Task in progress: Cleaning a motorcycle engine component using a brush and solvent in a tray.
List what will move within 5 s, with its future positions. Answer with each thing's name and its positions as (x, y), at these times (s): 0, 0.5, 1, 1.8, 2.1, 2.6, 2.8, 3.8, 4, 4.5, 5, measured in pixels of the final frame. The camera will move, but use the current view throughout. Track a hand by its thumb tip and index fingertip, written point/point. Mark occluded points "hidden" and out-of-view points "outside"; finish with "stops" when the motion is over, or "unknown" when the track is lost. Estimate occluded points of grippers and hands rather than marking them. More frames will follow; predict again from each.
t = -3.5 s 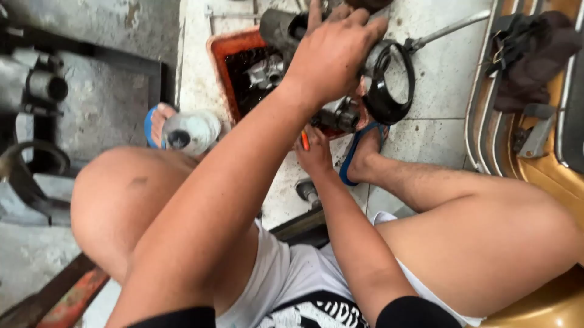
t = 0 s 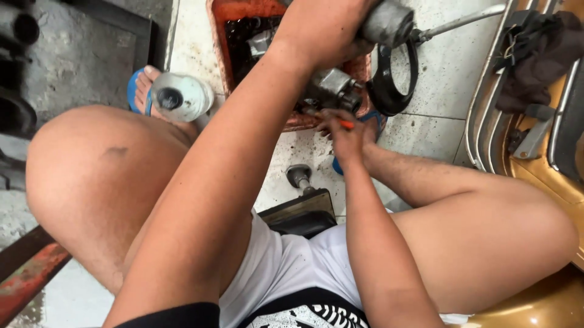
grey metal engine crankcase: hidden hidden (328, 77) (333, 73) (325, 59) (333, 56) (343, 44) (312, 60) (303, 66) (309, 89) (309, 106)
orange-handled paintbrush: (332, 119) (302, 121) (268, 137) (252, 124) stops
right hand: (320, 115)/(317, 114) (302, 118)/(299, 122) (263, 137)/(265, 121) (325, 111)/(348, 101) (323, 107)/(351, 103) (338, 108)/(350, 95) (365, 110)/(361, 83) (370, 86)/(380, 71) (380, 80)/(375, 78) (412, 71)/(414, 60) (412, 47)/(404, 52)

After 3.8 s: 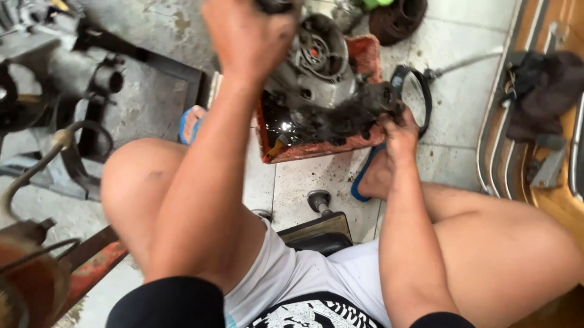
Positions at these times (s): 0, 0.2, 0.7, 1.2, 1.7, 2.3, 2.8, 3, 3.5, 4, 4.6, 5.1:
grey metal engine crankcase: (324, 93) (317, 98) (322, 116) (325, 131) (325, 116) (327, 127) (331, 105) (332, 106) (330, 122) (327, 125) (328, 126) (321, 119)
left hand: outside/(269, 5) (276, 15)/(265, 8) (267, 25)/(253, 17) (262, 48)/(247, 54) (267, 26)/(225, 27) (266, 36)/(242, 37) (266, 3)/(246, 8) (262, 4)/(246, 7) (261, 31)/(236, 35) (268, 31)/(242, 32) (273, 40)/(249, 42) (273, 33)/(250, 33)
right hand: (380, 114)/(389, 100) (389, 108)/(385, 106) (416, 100)/(419, 91) (417, 80)/(411, 84) (407, 50)/(411, 60) (407, 66)/(411, 74) (416, 39)/(417, 50) (422, 36)/(422, 50) (402, 55)/(409, 66) (401, 63)/(405, 70) (401, 88)/(397, 84) (260, 164)/(269, 148)

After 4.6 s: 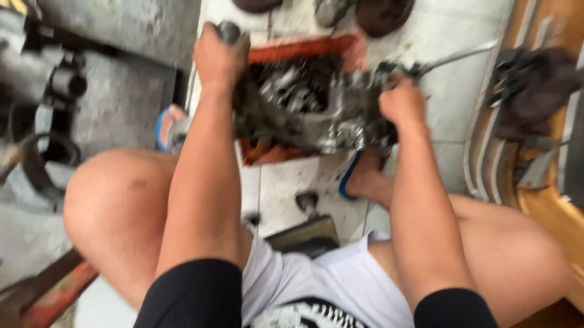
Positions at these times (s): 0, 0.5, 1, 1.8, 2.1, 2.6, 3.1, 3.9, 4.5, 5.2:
grey metal engine crankcase: (312, 126) (304, 118) (305, 119) (321, 116) (313, 114) (312, 125) (300, 124) (285, 119) (282, 117) (291, 113)
orange-handled paintbrush: (258, 152) (252, 147) (252, 152) (285, 136) (280, 121) (250, 67) (254, 70) (274, 74) (279, 109) (267, 144)
left hand: (249, 31)/(223, 33) (249, 23)/(223, 23) (252, 34)/(228, 28) (251, 45)/(221, 44) (226, 26)/(231, 38) (218, 71)/(221, 57) (212, 72)/(221, 59) (228, 74)/(228, 64) (208, 68)/(238, 68) (211, 52)/(236, 79)
right hand: (389, 85)/(386, 79) (242, 163)/(251, 146) (253, 155)/(252, 153) (285, 141)/(279, 128) (283, 133)/(276, 120) (252, 88)/(247, 78) (252, 72)/(249, 65) (277, 88)/(272, 81) (280, 118)/(277, 112) (267, 155)/(266, 151)

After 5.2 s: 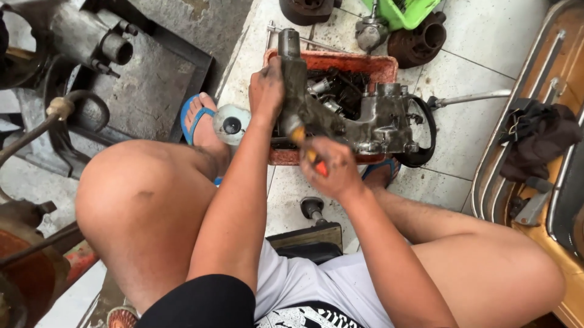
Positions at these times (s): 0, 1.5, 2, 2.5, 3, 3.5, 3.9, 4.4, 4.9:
orange-handled paintbrush: (306, 148) (336, 147) (336, 156) (364, 132) (309, 172) (293, 170) (366, 132) (366, 124) (342, 163)
left hand: (273, 56)/(284, 85) (284, 56)/(273, 57) (286, 58)/(274, 57) (286, 61)/(270, 59) (288, 57)/(275, 59) (287, 57)/(273, 54) (290, 58)/(271, 58) (289, 58)/(267, 57) (289, 57)/(265, 57)
right hand: (306, 158)/(303, 154) (335, 149)/(336, 150) (334, 157)/(337, 154) (366, 131)/(366, 134) (306, 174)/(306, 162) (285, 165)/(285, 155) (367, 137)/(362, 129) (372, 127)/(370, 129) (343, 166)/(342, 167)

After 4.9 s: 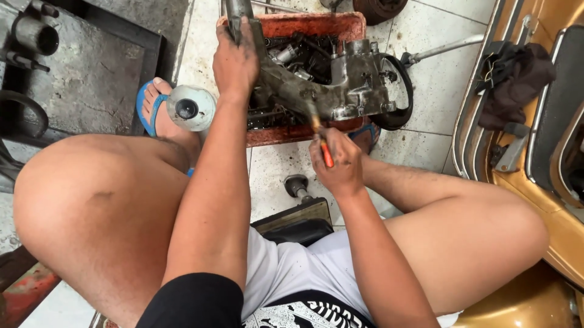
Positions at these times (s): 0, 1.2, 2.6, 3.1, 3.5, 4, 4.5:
orange-handled paintbrush: (319, 135) (319, 141) (351, 85) (344, 118) (326, 133) (296, 139) (294, 141)
left hand: (246, 22)/(221, 26) (245, 22)/(231, 30) (246, 23)/(232, 29) (246, 21)/(235, 29) stops
right hand: (321, 138)/(320, 139) (317, 141)/(317, 144) (351, 85)/(352, 86) (348, 116)/(346, 118) (323, 137)/(325, 138) (298, 152)/(298, 151) (292, 152)/(294, 148)

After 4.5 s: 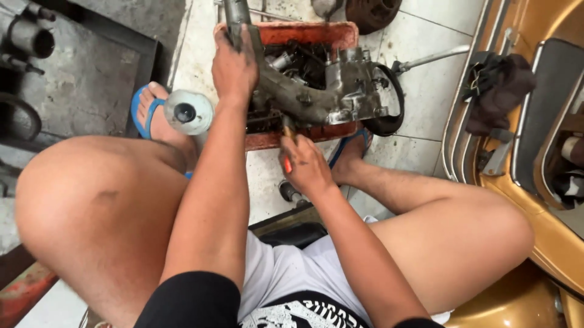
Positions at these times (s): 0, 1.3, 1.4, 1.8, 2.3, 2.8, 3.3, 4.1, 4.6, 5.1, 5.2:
orange-handled paintbrush: (288, 141) (287, 142) (267, 151) (248, 142) (271, 153) (296, 140) (279, 150) (281, 147) (327, 137) (345, 137) (343, 141)
right hand: (286, 152)/(288, 148) (281, 154)/(282, 148) (270, 158)/(266, 150) (245, 140)/(246, 130) (268, 155)/(262, 149) (296, 150)/(295, 136) (275, 165)/(274, 145) (279, 159)/(276, 144) (334, 134)/(330, 139) (350, 132)/(343, 137) (351, 133)/(342, 141)

